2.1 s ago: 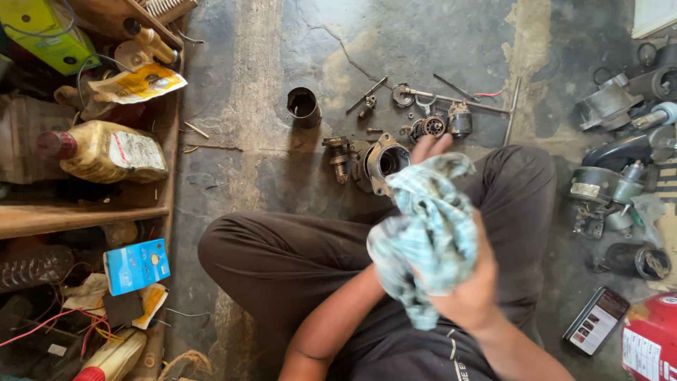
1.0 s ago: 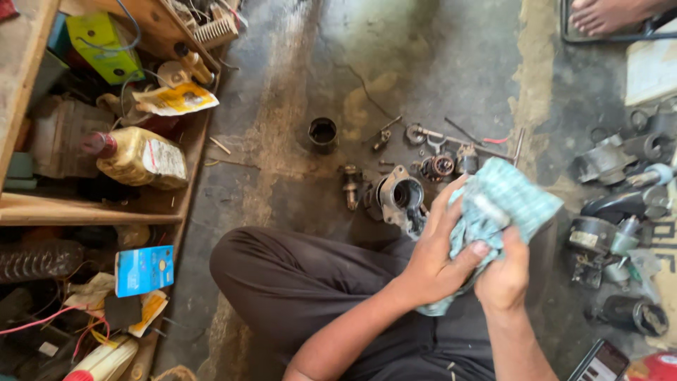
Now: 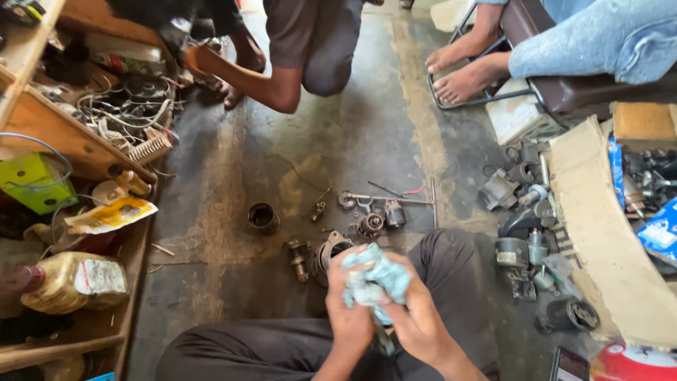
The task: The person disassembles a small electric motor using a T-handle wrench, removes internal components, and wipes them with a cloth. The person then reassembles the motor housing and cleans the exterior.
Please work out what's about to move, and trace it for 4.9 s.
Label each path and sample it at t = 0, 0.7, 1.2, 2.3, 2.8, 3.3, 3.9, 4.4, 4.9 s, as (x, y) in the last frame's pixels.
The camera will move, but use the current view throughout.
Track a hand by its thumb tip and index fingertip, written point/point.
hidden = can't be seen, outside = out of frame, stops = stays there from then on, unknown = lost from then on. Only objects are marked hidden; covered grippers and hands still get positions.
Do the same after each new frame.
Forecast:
light blue checked cloth: (374, 279) (361, 275) (366, 288) (353, 269) (362, 266) (351, 267) (348, 270) (357, 273) (248, 218)
left hand: (372, 286)/(368, 264) (337, 265)/(350, 240) (333, 254)/(363, 256) (358, 263)/(348, 241) (363, 261)/(357, 241) (347, 253)/(346, 240) (321, 256)/(334, 241) (319, 254)/(334, 236) (195, 194)/(211, 182)
right hand: (384, 294)/(380, 272) (379, 301)/(384, 263) (370, 305)/(377, 287) (379, 306)/(380, 287) (372, 298)/(394, 308) (371, 303)/(376, 288) (365, 316)/(377, 289) (368, 310)/(383, 311) (396, 290)/(396, 287)

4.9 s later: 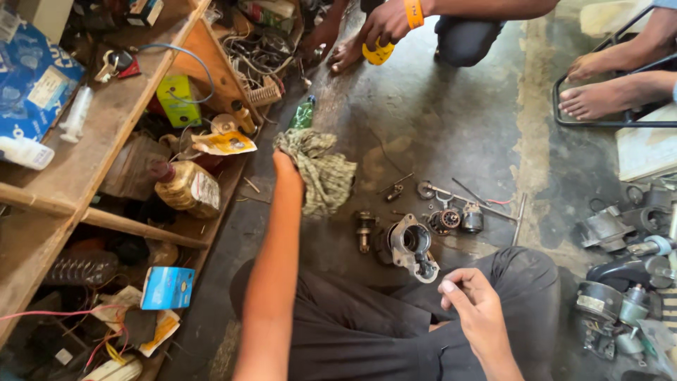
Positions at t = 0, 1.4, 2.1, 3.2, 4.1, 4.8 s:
light blue checked cloth: (317, 169) (470, 285) (445, 321) (445, 277) (446, 282) (447, 231)
left hand: (278, 132)/(295, 126) (457, 274)/(461, 248) (355, 160)/(367, 152) (447, 239)/(455, 245) (449, 243)/(455, 250) (420, 214)/(429, 201)
right hand: (447, 286)/(447, 283) (490, 294)/(466, 278) (480, 304)/(467, 291) (452, 287)/(450, 279) (450, 292)/(444, 287) (433, 271)/(459, 247)

